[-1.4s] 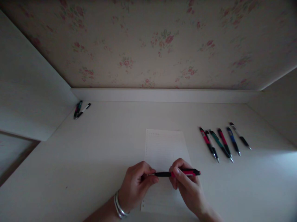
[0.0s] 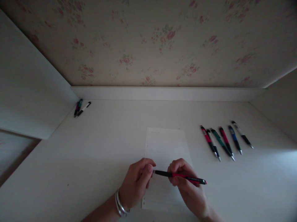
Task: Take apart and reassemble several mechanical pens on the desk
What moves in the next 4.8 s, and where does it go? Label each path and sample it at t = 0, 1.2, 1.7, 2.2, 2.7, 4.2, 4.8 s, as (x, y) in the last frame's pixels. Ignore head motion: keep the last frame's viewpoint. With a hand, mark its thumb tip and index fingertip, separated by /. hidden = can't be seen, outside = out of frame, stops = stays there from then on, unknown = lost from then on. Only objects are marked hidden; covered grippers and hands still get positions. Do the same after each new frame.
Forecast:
left hand: (152, 165)/(156, 173) (151, 166)/(150, 178) (155, 171)/(159, 172) (154, 172)/(158, 173) (155, 174)/(158, 176) (154, 171)/(153, 184) (153, 169)/(157, 176)
right hand: (173, 175)/(174, 175) (175, 177)/(170, 178) (171, 166)/(167, 173) (172, 165)/(158, 162) (172, 165)/(155, 163) (162, 170)/(162, 178) (164, 169)/(162, 172)

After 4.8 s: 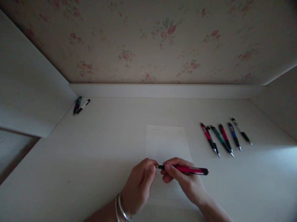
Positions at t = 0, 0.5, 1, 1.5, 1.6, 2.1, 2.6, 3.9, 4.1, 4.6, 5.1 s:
pink and black pen barrel: (192, 170) (191, 173) (190, 170) (199, 169) (197, 168) (193, 173) (195, 175) (193, 166) (192, 166) (190, 164) (191, 167)
left hand: (154, 166)/(158, 173) (152, 169)/(156, 172) (155, 164)/(154, 178) (157, 163)/(158, 169) (159, 166)/(161, 167) (163, 173)/(167, 176) (164, 174)/(169, 172) (159, 169)/(158, 168) (157, 168)/(160, 167) (159, 169)/(160, 170) (155, 167)/(155, 182)
right hand: (165, 165)/(162, 168) (164, 169)/(161, 172) (166, 166)/(161, 169) (176, 155)/(162, 155) (174, 156)/(161, 157) (168, 166)/(157, 157) (169, 170)/(158, 160) (168, 160)/(166, 169) (168, 160)/(166, 168) (167, 162)/(163, 167) (165, 169)/(161, 170)

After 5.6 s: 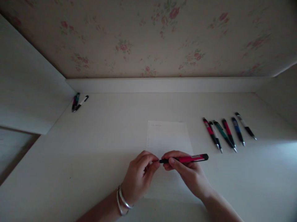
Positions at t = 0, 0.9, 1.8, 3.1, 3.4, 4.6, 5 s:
pink and black pen barrel: (193, 158) (192, 157) (195, 156) (194, 159) (198, 158) (192, 164) (171, 162)
black pen grip section: (164, 161) (164, 162) (168, 159) (163, 158) (162, 156) (147, 143) (142, 145)
silver pen tip cone: hidden (157, 163) (153, 160) hidden hidden (150, 155) (150, 155)
left hand: (157, 162)/(158, 165) (162, 168)/(160, 156) (155, 161)/(156, 160) (155, 158)/(157, 158) (153, 157)/(156, 156) (145, 147)/(145, 145) (144, 147)/(145, 143)
right hand: (169, 159)/(165, 157) (169, 159)/(165, 159) (173, 156)/(169, 156) (172, 154)/(165, 154) (174, 151)/(168, 154) (174, 149)/(170, 148) (175, 153)/(168, 145)

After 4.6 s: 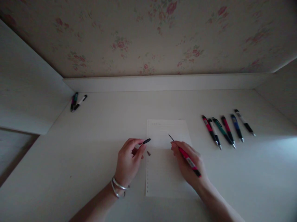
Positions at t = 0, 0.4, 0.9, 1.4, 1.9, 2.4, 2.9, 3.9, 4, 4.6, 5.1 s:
pink and black pen barrel: (190, 162) (170, 160) (167, 175) (167, 175) (167, 175) (167, 175) (167, 175) (170, 147) (172, 144) (170, 151) (164, 149)
black pen grip section: (146, 141) (142, 143) (141, 139) (141, 140) (139, 142) stops
thin ink refill: (172, 138) (174, 135) (173, 134) (175, 136) (158, 158) (168, 142) (151, 152) stops
left hand: (144, 145)/(144, 143) (144, 145)/(144, 142) (142, 143)/(140, 139) (143, 145)/(144, 143) (151, 156)/(156, 150) (146, 150)/(150, 143) (145, 150)/(150, 145) (146, 153)/(151, 155) (146, 153)/(151, 155) (148, 153)/(151, 152) (150, 154)/(150, 154)
right hand: (174, 147)/(169, 146) (175, 151)/(167, 143) (176, 151)/(166, 140) (173, 150)/(167, 145) (166, 167)/(156, 167) (174, 155)/(167, 156) (169, 162)/(164, 160) (172, 148)/(169, 149) (175, 144)/(171, 145) (171, 147)/(171, 154) (173, 146)/(172, 151)

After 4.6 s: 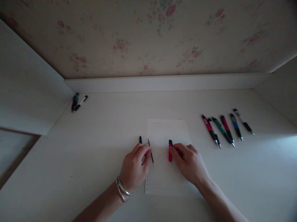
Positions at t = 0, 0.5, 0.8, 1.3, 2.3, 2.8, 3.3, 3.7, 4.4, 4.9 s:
pink and black pen barrel: (170, 150) (165, 148) (165, 148) (165, 148) (160, 143) (165, 151) (176, 152) (175, 151) (174, 144) (189, 150)
thin ink refill: (151, 153) (151, 153) (151, 153) (151, 153) (151, 153) (151, 153) (151, 153) (151, 153) (151, 153) (142, 146)
white sheet of lined paper: (166, 155) (166, 155) (166, 155) (166, 155) (159, 156) (164, 153) (164, 153) (164, 153) (164, 153) (162, 166)
left hand: (149, 152)/(152, 152) (150, 153)/(150, 154) (164, 175)/(157, 183) (171, 189)/(165, 191) (148, 154)/(146, 162) (143, 151)/(150, 148) (147, 159)/(156, 156) (154, 159)/(157, 158) (152, 159)/(156, 159) (157, 163)/(157, 163)
right hand: (171, 147)/(171, 154) (174, 145)/(172, 151) (171, 150)/(177, 163) (162, 158)/(166, 169) (166, 156)/(158, 150) (165, 152)/(163, 152) (170, 150)/(167, 144) (169, 150)/(166, 145) (171, 146)/(168, 140) (158, 142)/(155, 140)

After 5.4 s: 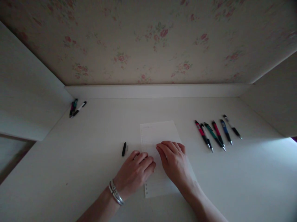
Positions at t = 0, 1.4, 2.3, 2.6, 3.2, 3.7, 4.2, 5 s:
thin ink refill: hidden hidden (129, 153) (128, 150) (137, 156) (150, 160) (150, 160) (142, 173)
left hand: (153, 167)/(153, 167) (130, 142)/(131, 142) (130, 141)/(131, 143) (128, 140)/(129, 142) (141, 150)/(143, 152) (152, 161)/(154, 165) stops
right hand: (159, 147)/(156, 147) (159, 149)/(156, 148) (162, 150)/(157, 147) (160, 151)/(155, 149) (162, 148)/(160, 148) (157, 153)/(155, 151) (157, 153)/(155, 151) (155, 157)/(155, 149)

